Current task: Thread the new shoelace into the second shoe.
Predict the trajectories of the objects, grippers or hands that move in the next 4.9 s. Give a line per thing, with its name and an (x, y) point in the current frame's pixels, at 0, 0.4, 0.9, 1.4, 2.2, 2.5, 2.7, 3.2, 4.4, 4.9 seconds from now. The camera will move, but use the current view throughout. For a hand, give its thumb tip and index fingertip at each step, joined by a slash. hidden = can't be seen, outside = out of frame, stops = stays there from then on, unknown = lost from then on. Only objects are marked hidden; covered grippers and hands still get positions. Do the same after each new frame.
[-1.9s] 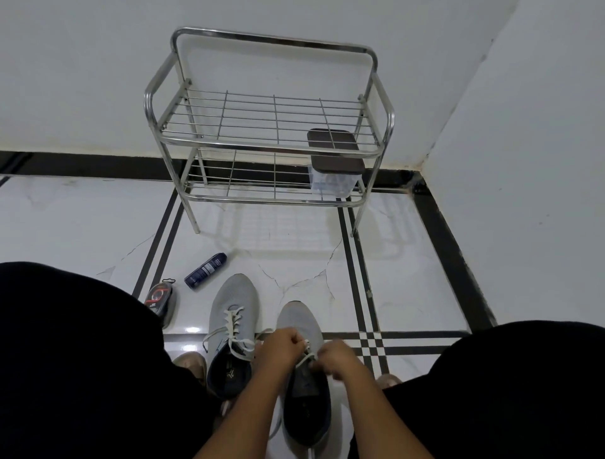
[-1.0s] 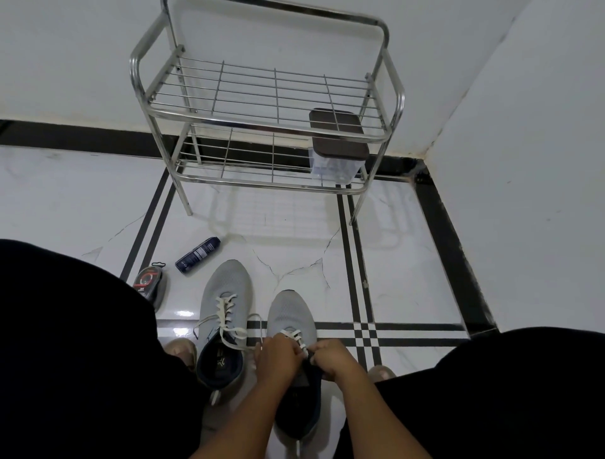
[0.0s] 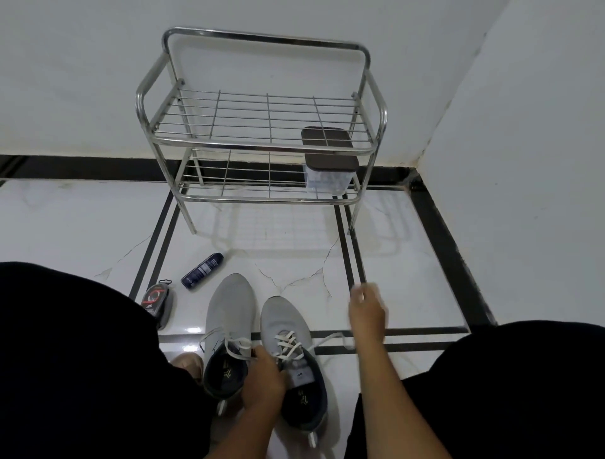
left hand: (282, 369)/(267, 359) (282, 366)/(271, 359) (265, 360)/(264, 364) (268, 356)/(265, 358) (275, 368)/(274, 370) (267, 359)/(268, 359) (271, 371)/(271, 371) (271, 373)/(273, 370) (237, 306)/(240, 303) (282, 361)/(280, 369)
right hand: (359, 288)/(356, 290) (345, 355)/(350, 356) (322, 361)/(318, 365) (323, 345)/(336, 343) (313, 335)/(308, 338) (298, 363)/(296, 368) (295, 365)/(297, 368) (297, 364)/(296, 366) (314, 369)/(318, 366) (317, 368)/(320, 365)

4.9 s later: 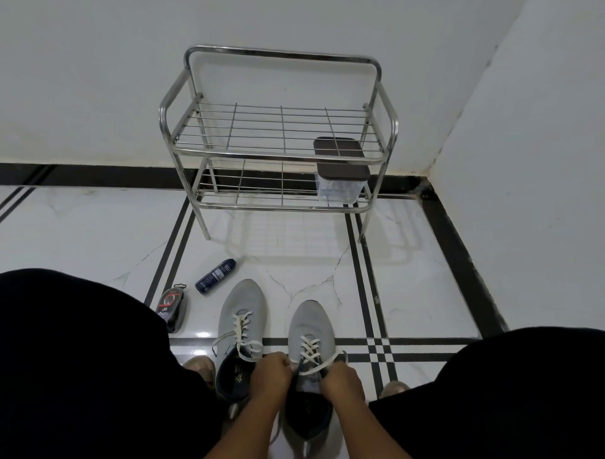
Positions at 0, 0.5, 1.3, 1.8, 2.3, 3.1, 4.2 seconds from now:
left hand: (293, 366)/(291, 374) (267, 287)/(269, 306) (278, 354)/(280, 347) (308, 336)/(309, 343) (289, 299)/(307, 307) (293, 320)/(298, 320) (307, 368)/(308, 378)
right hand: (328, 374)/(331, 372) (326, 374)/(330, 375) (334, 373)/(335, 369) (322, 366)/(328, 365) (303, 327)/(297, 329) (322, 335)/(326, 333) (333, 381)/(323, 379)

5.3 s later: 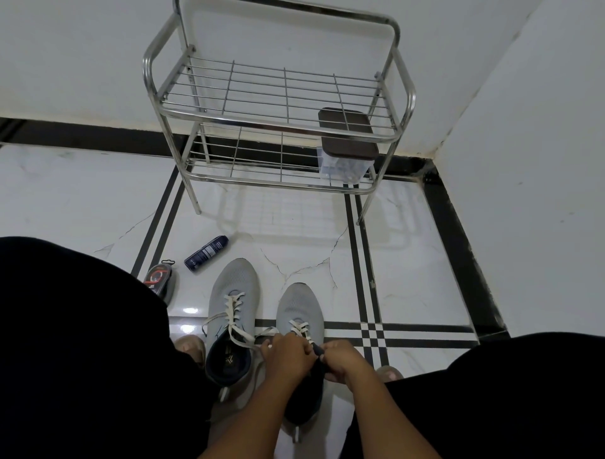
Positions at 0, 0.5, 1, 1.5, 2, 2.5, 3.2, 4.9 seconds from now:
white shoelace: (301, 332) (300, 331) (298, 339) (299, 342) (296, 338) (296, 337) (304, 343) (317, 340)
left hand: (310, 351)/(308, 359) (307, 349)/(306, 345) (279, 352)/(268, 335) (278, 353)/(274, 361) (277, 353)/(276, 356) (274, 353)/(265, 353) (305, 282)/(296, 294) (324, 303)/(328, 306)
right hand: (322, 356)/(315, 351) (322, 368)/(312, 358) (415, 323)/(413, 320) (331, 353)/(327, 354) (316, 349)/(319, 357) (319, 353)/(320, 355) (332, 257)/(322, 255) (383, 332)/(376, 327)

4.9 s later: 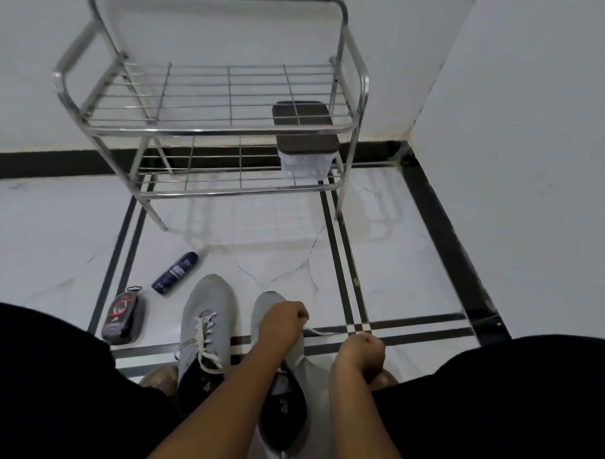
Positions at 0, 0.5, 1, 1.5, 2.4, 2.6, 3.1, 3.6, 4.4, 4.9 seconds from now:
gray sneaker: (281, 372) (281, 372) (281, 372) (281, 372) (281, 372) (281, 372) (281, 372) (269, 366) stops
white shoelace: (296, 355) (275, 345) (302, 349) (265, 368) (252, 384) (254, 383) (250, 385) (252, 377) (261, 359) (271, 343)
left hand: (299, 314)/(306, 316) (329, 327)/(326, 321) (322, 298)/(323, 298) (268, 241)/(257, 227) (272, 284)/(274, 264) (275, 284)/(283, 278) (274, 278)/(282, 273) (269, 277)/(276, 276) (246, 253)/(253, 248) (255, 290)/(276, 313)
right hand: (364, 337)/(358, 332) (363, 327)/(359, 321) (347, 301)/(346, 298) (285, 248)/(282, 248) (275, 269)/(266, 265) (276, 268)/(266, 263) (275, 265)/(266, 262) (304, 248)/(300, 240) (275, 303)/(264, 313) (286, 318)/(292, 330)

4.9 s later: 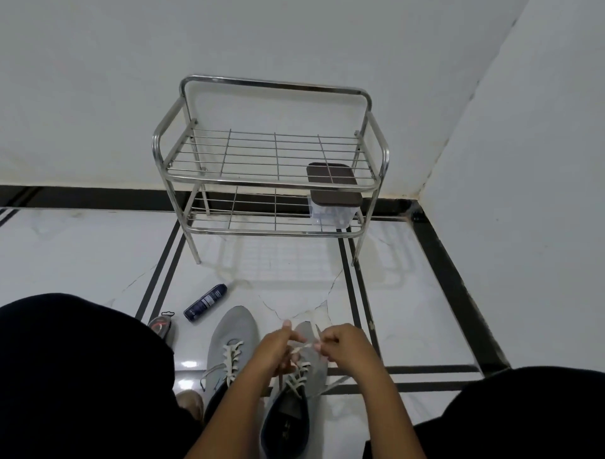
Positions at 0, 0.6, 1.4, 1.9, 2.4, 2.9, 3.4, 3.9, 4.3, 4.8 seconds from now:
gray sneaker: (295, 393) (295, 393) (295, 393) (301, 399) (298, 408) stops
white shoelace: (300, 369) (298, 375) (298, 374) (300, 381) (301, 375) (302, 383) (302, 381) (301, 381) (298, 384) (296, 393)
left hand: (287, 319)/(304, 343) (234, 351)/(203, 348) (282, 376)/(280, 382) (265, 379)/(268, 379) (282, 371)/(286, 374) (294, 382)/(305, 377) (295, 383)/(303, 375) (299, 379)/(303, 382) (304, 382)/(299, 390) (297, 396)/(290, 387)
right hand: (315, 346)/(322, 356) (369, 386)/(376, 396) (314, 379)/(313, 388) (330, 375)/(326, 377) (316, 366)/(312, 375) (309, 376)/(298, 377) (305, 384)/(297, 372) (303, 380)/(300, 377) (303, 384)/(293, 378) (294, 389)/(294, 391)

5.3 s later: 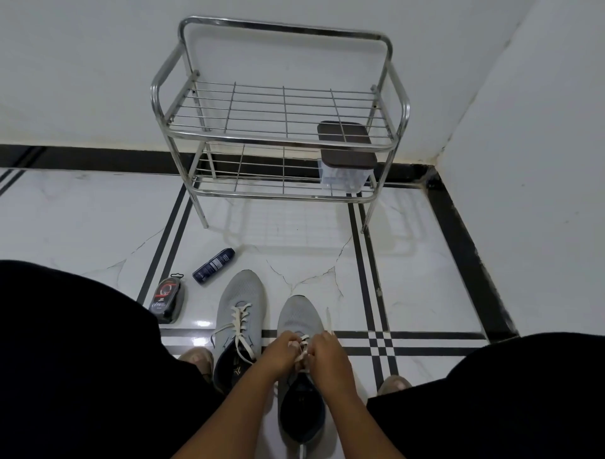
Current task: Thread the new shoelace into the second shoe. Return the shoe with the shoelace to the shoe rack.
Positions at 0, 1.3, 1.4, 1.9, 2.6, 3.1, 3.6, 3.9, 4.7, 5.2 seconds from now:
gray sneaker: (302, 369) (302, 363) (302, 363) (301, 363) (303, 361) (292, 333) (286, 328) (284, 315) (253, 131) (273, 74)
gray sneaker: (239, 333) (239, 333) (239, 333) (239, 333) (239, 333) (237, 337) (240, 334) (236, 319) (172, 137) (220, 83)
white shoelace: (302, 350) (300, 352) (299, 350) (299, 349) (300, 349) (288, 321) (283, 315) (280, 296) (250, 72) (274, 38)
left hand: (297, 348)/(304, 348) (275, 345)/(281, 349) (279, 348)/(275, 341) (291, 349)/(282, 355) (293, 340)/(285, 350) (215, 345)/(213, 347) (224, 357)/(220, 360) (216, 336)/(218, 344) (118, 106)/(117, 125) (190, 53)/(190, 66)
right hand: (309, 349)/(309, 348) (337, 367)/(337, 369) (331, 361)/(329, 364) (308, 370)/(314, 376) (313, 374)/(323, 375) (312, 359)/(316, 361) (305, 346)/(305, 351) (305, 326)/(305, 335) (301, 121)/(305, 135) (307, 71)/(309, 76)

